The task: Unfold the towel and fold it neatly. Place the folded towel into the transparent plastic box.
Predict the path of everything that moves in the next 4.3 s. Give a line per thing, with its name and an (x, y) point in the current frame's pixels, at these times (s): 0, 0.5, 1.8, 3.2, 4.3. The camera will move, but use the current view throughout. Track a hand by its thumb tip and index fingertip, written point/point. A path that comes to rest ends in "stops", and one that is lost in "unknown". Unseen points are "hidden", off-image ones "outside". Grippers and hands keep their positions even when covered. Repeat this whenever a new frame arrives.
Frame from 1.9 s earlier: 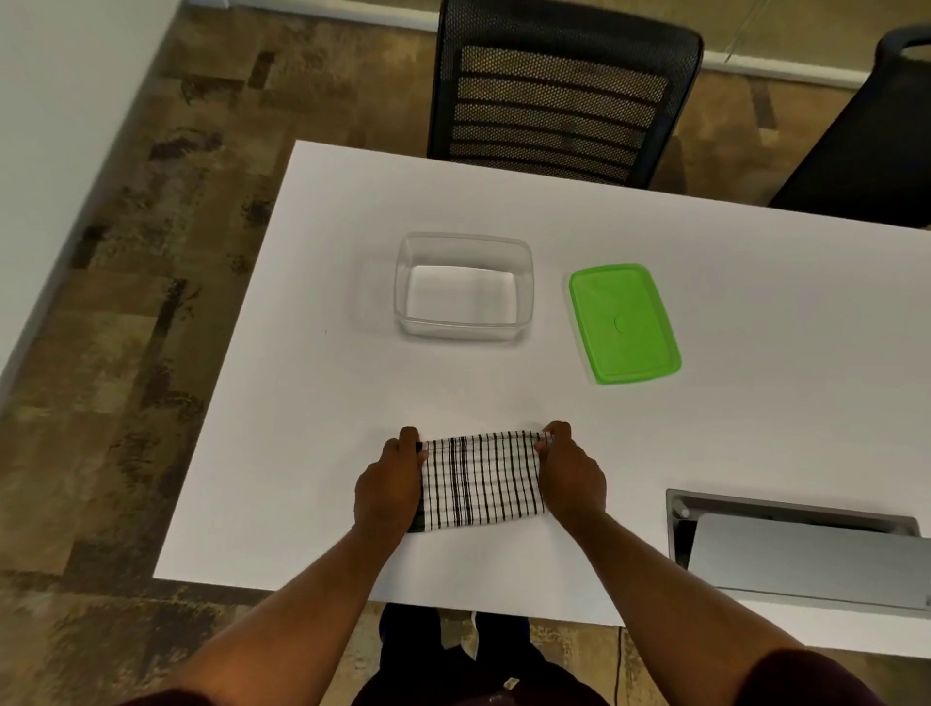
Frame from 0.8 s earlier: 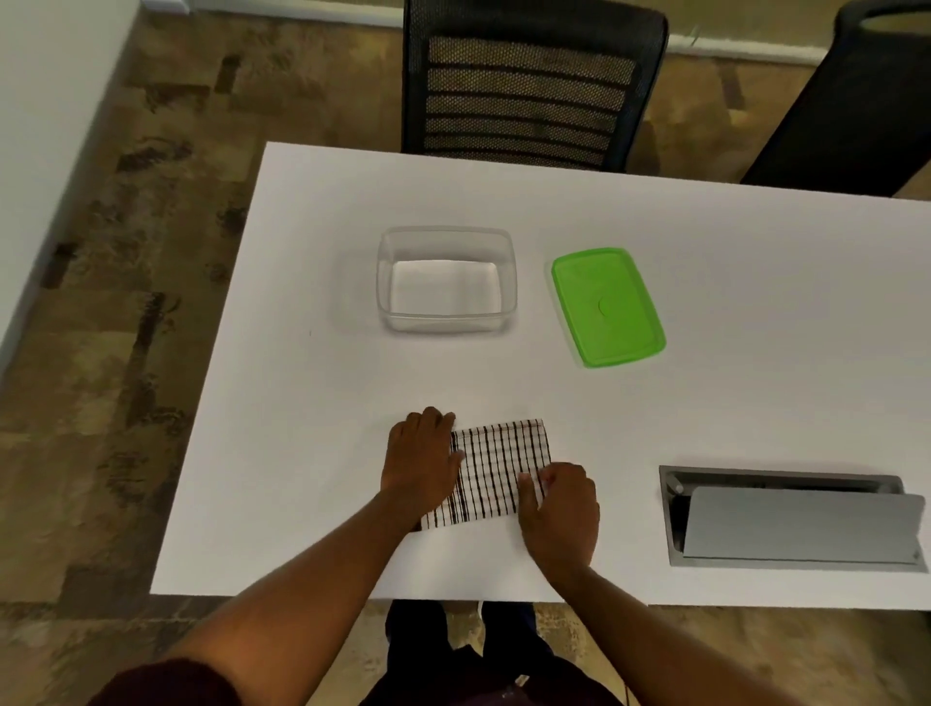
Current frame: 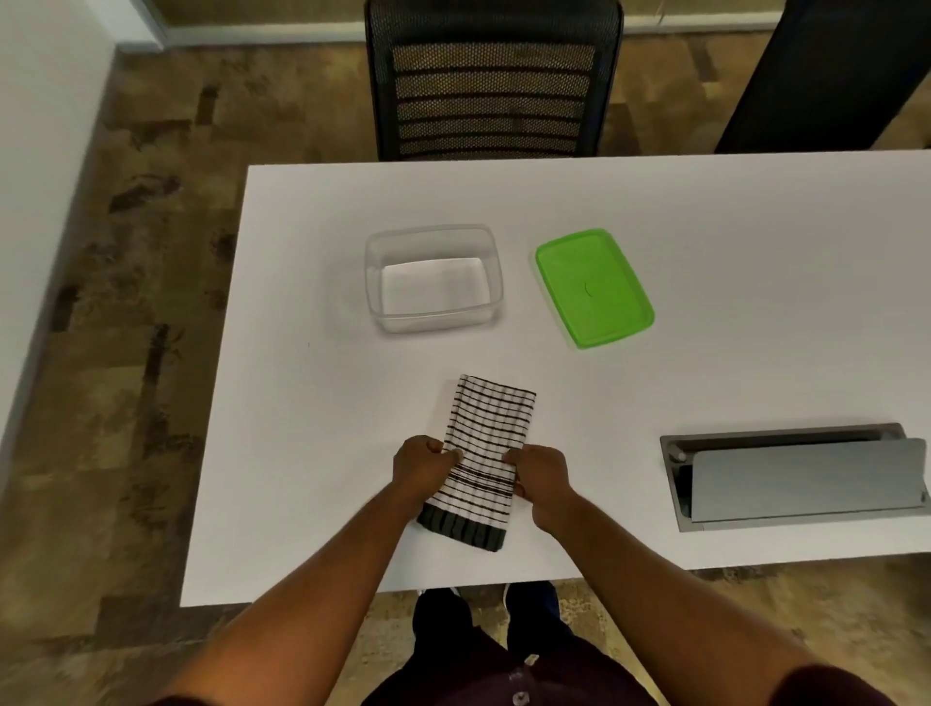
black and white checked towel: (480, 461) (494, 439) (513, 386) (432, 262) (456, 405)
transparent plastic box: (433, 278) (433, 278) (433, 278) (433, 278) (487, 404)
left hand: (463, 453)/(448, 460) (464, 422)/(482, 429) (476, 354)/(474, 352) (371, 269)/(347, 259) (426, 403)/(418, 380)
right hand: (502, 461)/(501, 459) (521, 421)/(512, 416) (533, 352)/(531, 346) (446, 282)/(441, 231) (485, 428)/(464, 374)

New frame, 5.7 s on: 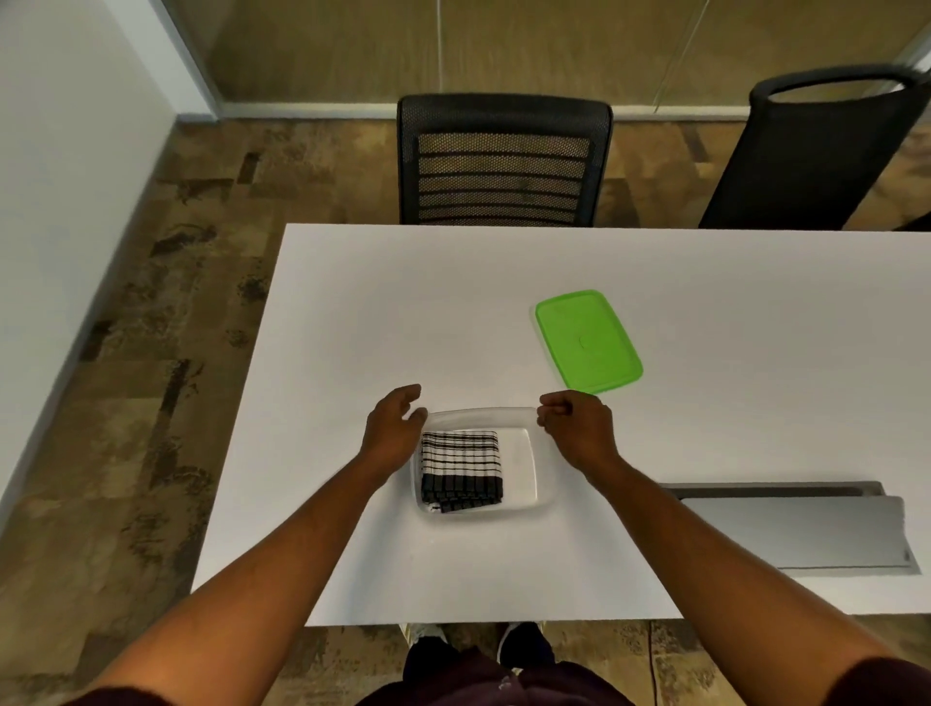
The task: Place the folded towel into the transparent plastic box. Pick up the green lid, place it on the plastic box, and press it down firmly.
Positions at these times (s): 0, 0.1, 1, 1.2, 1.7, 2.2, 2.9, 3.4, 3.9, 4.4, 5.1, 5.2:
green plastic lid: (588, 342) (588, 342) (587, 340) (590, 341) (592, 304) (510, 364) (485, 447) (482, 465) (482, 462) stops
left hand: (421, 412)/(417, 389) (430, 396)/(427, 377) (567, 353)/(555, 368) (576, 340)/(560, 355) (549, 306)/(556, 319) (447, 337)/(462, 341) (417, 448)/(411, 421) (417, 471)/(416, 482) (419, 463)/(417, 463) (426, 464)/(412, 454) (445, 505)/(441, 403) (444, 513)/(441, 404)
right hand: (550, 418)/(540, 408) (559, 403)/(555, 395) (620, 363)/(637, 346) (624, 366)/(640, 348) (637, 331)/(644, 314) (570, 395)/(555, 374) (543, 445)/(558, 417) (550, 451)/(548, 458) (547, 448)/(552, 445) (546, 443)/(548, 423) (532, 499)/(522, 396) (540, 509)/(519, 402)

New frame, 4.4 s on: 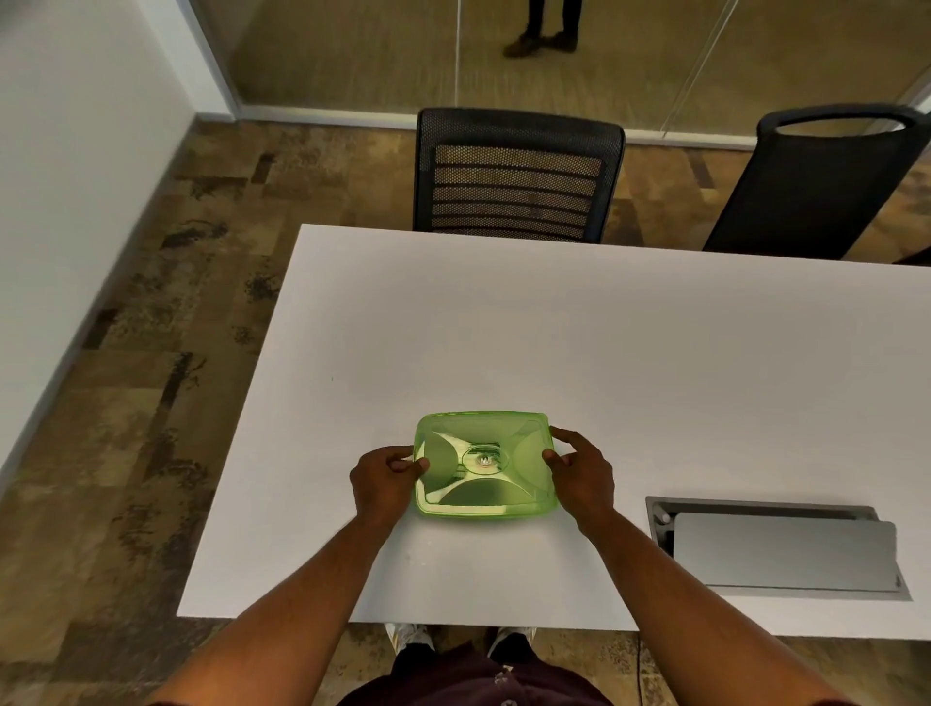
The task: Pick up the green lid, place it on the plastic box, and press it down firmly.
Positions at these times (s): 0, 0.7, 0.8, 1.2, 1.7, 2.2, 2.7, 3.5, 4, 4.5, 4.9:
left hand: (428, 465)/(415, 454) (446, 506)/(446, 406) (444, 514)/(446, 406) (437, 519)/(445, 409) (440, 516)/(445, 408) (439, 517)/(442, 408) (426, 494)/(422, 516) (420, 442)/(414, 458) (429, 408)/(423, 430) (429, 405)/(429, 437) (421, 445)/(436, 458)
right hand: (547, 451)/(549, 432) (532, 504)/(526, 403) (539, 515)/(522, 409) (538, 514)/(522, 408) (543, 511)/(524, 410) (541, 513)/(527, 412) (532, 484)/(548, 511) (565, 433)/(562, 474) (536, 412)/(550, 444) (545, 403)/(555, 439) (565, 435)/(542, 457)

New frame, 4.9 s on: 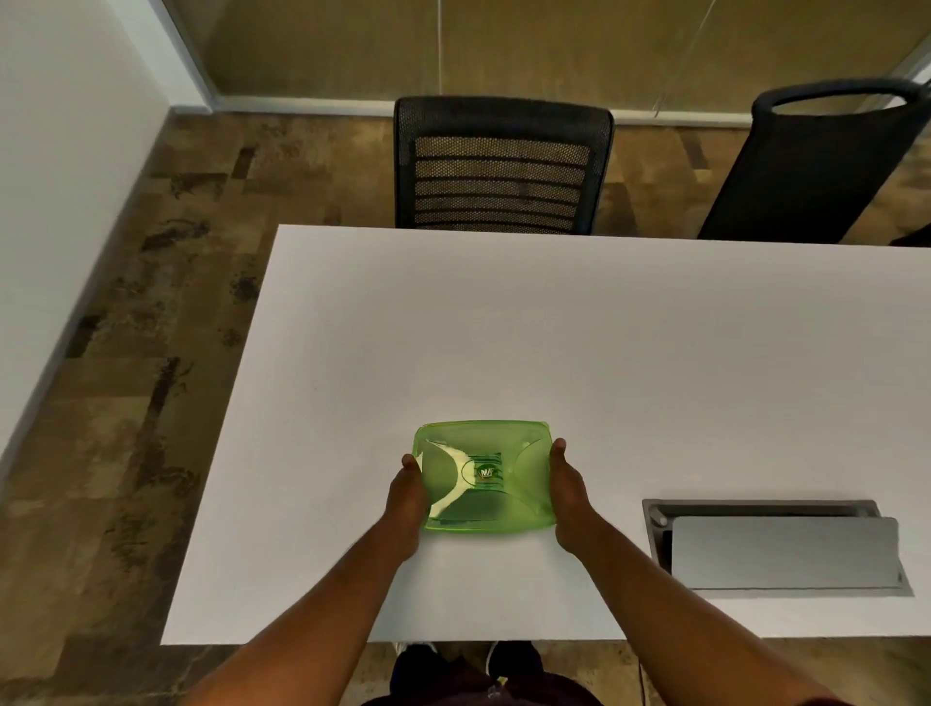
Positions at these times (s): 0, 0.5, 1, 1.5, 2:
transparent plastic box: (484, 483) (508, 393) (509, 292) (505, 272) (504, 269)
green plastic lid: (484, 475) (508, 383) (509, 284) (505, 266) (504, 262)
left hand: (409, 457)/(426, 468) (438, 363)/(459, 372) (447, 269)/(462, 280) (446, 252)/(453, 268) (449, 254)/(447, 276)
right hand: (558, 441)/(536, 463) (575, 353)/(556, 386) (570, 259)/(550, 284) (561, 243)/(541, 259) (560, 243)/(541, 270)

